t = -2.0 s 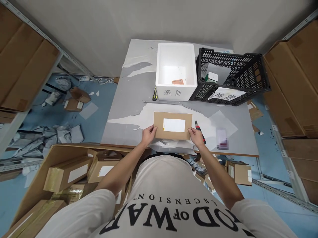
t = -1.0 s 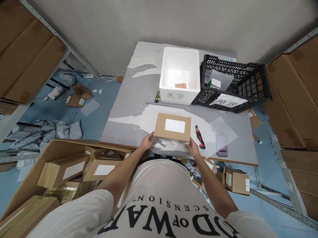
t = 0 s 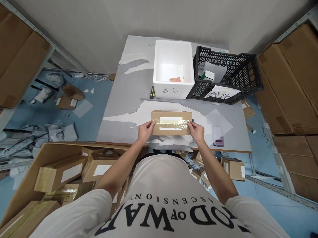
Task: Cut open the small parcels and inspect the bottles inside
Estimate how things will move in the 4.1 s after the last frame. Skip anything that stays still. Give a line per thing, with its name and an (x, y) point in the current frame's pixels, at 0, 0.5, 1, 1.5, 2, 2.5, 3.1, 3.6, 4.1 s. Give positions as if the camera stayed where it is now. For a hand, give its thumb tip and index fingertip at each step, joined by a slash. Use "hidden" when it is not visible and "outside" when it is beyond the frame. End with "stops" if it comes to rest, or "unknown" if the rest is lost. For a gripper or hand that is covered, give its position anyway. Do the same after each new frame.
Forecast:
left hand: (154, 123)/(153, 122) (153, 125)/(153, 121) (152, 125)/(151, 121) (155, 133)/(155, 129) (154, 118)/(154, 120) (155, 119)/(154, 122) (154, 137)/(154, 131) (153, 132)/(153, 129) (155, 124)/(154, 127)
right hand: (189, 124)/(188, 123) (185, 124)/(185, 124) (188, 125)/(186, 125) (182, 135)/(182, 130) (187, 122)/(186, 124) (185, 123)/(185, 126) (182, 139)/(183, 131) (185, 134)/(184, 131) (186, 128)/(185, 129)

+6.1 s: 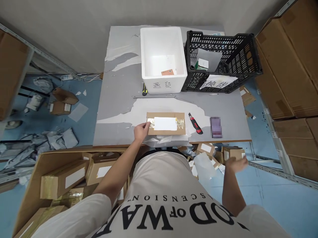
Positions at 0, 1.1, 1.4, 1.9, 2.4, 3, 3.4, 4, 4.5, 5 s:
red and black utility knife: (195, 124) (195, 124) (195, 124) (193, 123) (181, 124) (153, 126) (155, 126) (160, 128) (192, 127) (204, 123)
left hand: (149, 123)/(149, 125) (147, 122)/(148, 125) (147, 125)/(146, 123) (160, 136)/(162, 131) (161, 137)/(162, 130) (160, 139)/(162, 130) (159, 139)/(162, 130) (159, 141)/(162, 130) (159, 140)/(162, 130) (163, 139)/(163, 128)
right hand: (230, 148)/(233, 144) (195, 127)/(199, 119) (188, 128)/(188, 117) (194, 130)/(197, 124) unknown

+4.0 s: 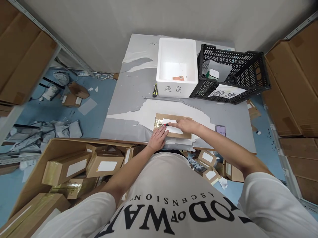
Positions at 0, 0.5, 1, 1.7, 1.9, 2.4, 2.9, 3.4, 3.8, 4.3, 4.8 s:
small cardboard parcel with white labels: (173, 126) (173, 125) (173, 125) (173, 119) (172, 115) (173, 116) (172, 115) (172, 115) (171, 115) (174, 112) (175, 117)
red and black utility knife: (172, 124) (201, 127) (213, 126) (201, 128) (198, 125) (199, 125) (199, 135) (203, 128) (192, 124) (198, 109) (187, 98)
left hand: (164, 140)/(168, 130) (165, 139)/(169, 130) (169, 139)/(170, 128) (167, 130)/(172, 109) (167, 126)/(171, 105) (167, 126)/(171, 105) (167, 126)/(171, 105) (168, 114)/(167, 100) (156, 106)/(156, 104) (156, 112)/(155, 111) (167, 133)/(163, 133)
right hand: (181, 126)/(169, 123) (209, 130)/(197, 126) (219, 132)/(212, 124) (202, 133)/(204, 125) (199, 128)/(200, 121) (200, 128)/(199, 121) (202, 139)/(199, 131) (202, 132)/(201, 131) (191, 127)/(191, 125) (196, 111)/(197, 111) (185, 99)/(186, 100)

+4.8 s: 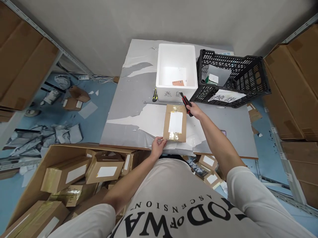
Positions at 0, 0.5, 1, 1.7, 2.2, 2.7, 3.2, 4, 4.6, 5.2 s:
small cardboard parcel with white labels: (175, 123) (175, 123) (176, 123) (169, 118) (168, 121) stops
red and black utility knife: (186, 104) (192, 107) (193, 139) (191, 110) (195, 114) (194, 130) (196, 130) (199, 133) (194, 129) (189, 134)
left hand: (167, 140)/(163, 139) (166, 134)/(161, 129) (168, 100)/(171, 105) (144, 116)/(151, 118) (166, 132)/(155, 114) (168, 135)/(166, 112) (167, 134)/(166, 113) (169, 134)/(167, 116) (167, 141)/(166, 127) (166, 142)/(167, 127)
right hand: (184, 105)/(186, 106) (190, 112)/(191, 111) (192, 141)/(191, 140) (190, 110)/(190, 110) (193, 118)/(194, 117) (195, 133)/(195, 126) (198, 134)/(196, 127) (200, 139)/(202, 132) (193, 130)/(198, 123) (172, 121)/(169, 112)

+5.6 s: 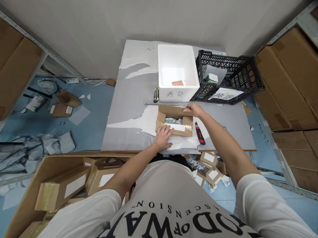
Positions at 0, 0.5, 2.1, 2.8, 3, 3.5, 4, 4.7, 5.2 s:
small cardboard parcel with white labels: (174, 122) (174, 122) (175, 125) (173, 124) (173, 124) (175, 125) (176, 124) (176, 122) (160, 114)
green product box: hidden hidden hidden (167, 126) (167, 126) (167, 126) (171, 125) (180, 121) (218, 106)
left hand: (172, 144)/(174, 129) (169, 141)/(172, 130) (173, 130)/(170, 129) (166, 138)/(157, 116) (167, 139)/(157, 116) (166, 138)/(157, 116) (166, 138)/(157, 117) (166, 133)/(168, 126) (156, 126)/(155, 123)
right hand: (183, 111)/(186, 111) (182, 119)/(178, 116) (179, 130)/(179, 131) (179, 137)/(193, 121) (180, 138)/(193, 121) (162, 130)/(159, 125) (164, 126)/(161, 121) (181, 125)/(180, 117) (218, 113)/(230, 103)

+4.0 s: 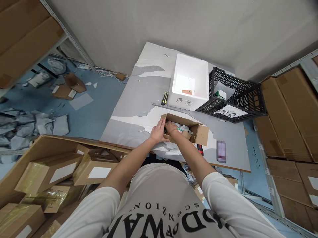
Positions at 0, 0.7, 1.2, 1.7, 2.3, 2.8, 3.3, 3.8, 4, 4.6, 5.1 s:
small cardboard parcel with white labels: (181, 130) (183, 128) (168, 117) (164, 114) stops
green product box: (175, 130) (189, 128) (241, 124) (221, 130) (204, 136) (203, 138) (196, 139) (189, 140) (191, 139) (196, 140) (244, 157)
pale blue bottle with silver cap: hidden hidden hidden hidden (188, 126) (193, 137) (186, 140) (189, 138) (200, 136) (205, 137) (209, 135)
left hand: (169, 142)/(165, 119) (170, 137)/(174, 130) (162, 128)/(161, 125) (180, 141)/(178, 130) (201, 143)/(190, 133) (190, 145)/(186, 136) unknown
right hand: (168, 130)/(165, 124) (187, 132)/(188, 124) (230, 128)/(242, 121) unknown

